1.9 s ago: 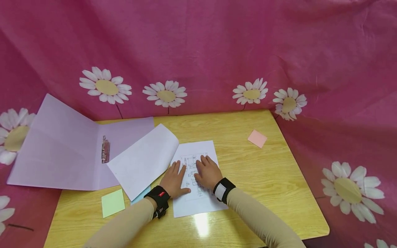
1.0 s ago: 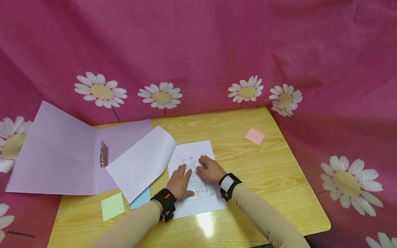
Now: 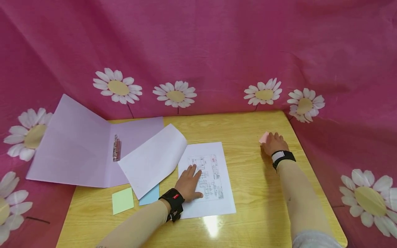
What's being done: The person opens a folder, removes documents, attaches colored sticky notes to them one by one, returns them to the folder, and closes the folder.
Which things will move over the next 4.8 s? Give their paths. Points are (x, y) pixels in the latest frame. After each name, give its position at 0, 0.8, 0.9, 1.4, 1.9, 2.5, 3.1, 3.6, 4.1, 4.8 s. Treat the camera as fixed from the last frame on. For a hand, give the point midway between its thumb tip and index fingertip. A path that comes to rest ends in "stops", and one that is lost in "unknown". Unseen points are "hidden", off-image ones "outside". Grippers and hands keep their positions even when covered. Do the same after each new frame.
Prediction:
pink sticky note pad: (265, 138) (254, 147) (253, 148) (250, 151) (240, 153) (219, 152) (201, 158) (199, 151) (201, 150) (202, 149)
left hand: (205, 180) (205, 180) (205, 181) (205, 180) (211, 173) (209, 156) (203, 155) (202, 151) stops
right hand: (266, 140) (255, 151) (255, 152) (251, 151) (242, 154) (229, 142) (209, 147) (202, 155) stops

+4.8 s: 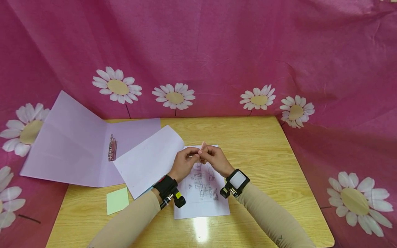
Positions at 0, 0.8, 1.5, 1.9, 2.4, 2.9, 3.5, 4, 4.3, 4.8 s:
pink sticky note pad: (202, 148) (200, 152) (197, 151) (194, 156) (193, 160) (194, 163) (193, 162) stops
left hand: (203, 151) (202, 153) (199, 150) (198, 151) (196, 152) (194, 152) (199, 154) (197, 153) stops

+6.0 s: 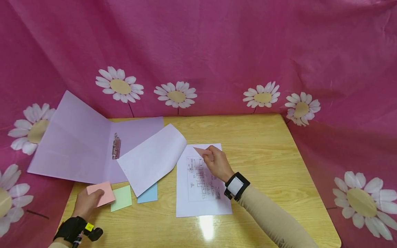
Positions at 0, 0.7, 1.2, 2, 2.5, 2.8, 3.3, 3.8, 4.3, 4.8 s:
pink sticky note pad: (102, 194) (95, 205) stops
single pink sticky note: (201, 152) (201, 152) (197, 154) (190, 155) (195, 162) (197, 159) (198, 160) (197, 164) stops
left hand: (108, 184) (99, 200) (122, 181) (189, 152) (194, 155) (193, 154) (194, 154) (192, 158) stops

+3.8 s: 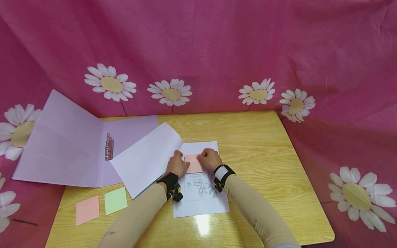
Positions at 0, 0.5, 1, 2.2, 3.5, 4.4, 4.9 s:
left hand: (188, 157) (188, 158) (187, 158) (193, 167) stops
right hand: (202, 156) (202, 157) (202, 157) (196, 162) (197, 167) (198, 167) (200, 164)

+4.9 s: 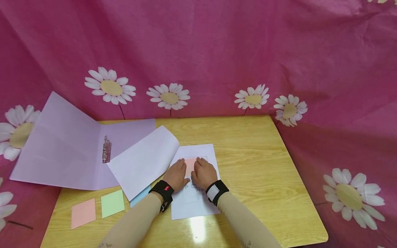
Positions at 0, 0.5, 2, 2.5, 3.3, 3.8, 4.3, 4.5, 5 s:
left hand: (191, 170) (195, 174) (147, 167) (172, 166) (186, 167) (184, 179) (191, 182) (193, 184) (193, 185)
right hand: (197, 166) (196, 166) (196, 165) (196, 165) (218, 153) (218, 164) (203, 168) (202, 170) (214, 161)

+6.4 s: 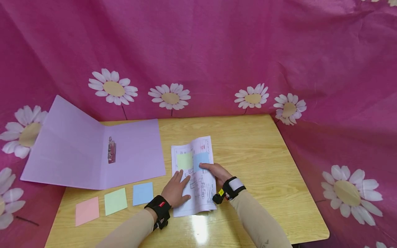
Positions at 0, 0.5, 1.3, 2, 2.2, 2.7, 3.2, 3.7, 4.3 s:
stapled white printed document: (194, 176) (198, 178) (200, 171) (204, 170) stops
lilac folder with metal clip: (100, 152) (100, 152) (100, 152) (100, 150) (101, 150) (101, 150) (118, 149) (134, 147) (152, 147)
left hand: (193, 184) (193, 183) (117, 168) (77, 179) (78, 175) (86, 173) (101, 170) (119, 166) (140, 166)
right hand: (202, 163) (212, 168) (217, 161) (220, 160) stops

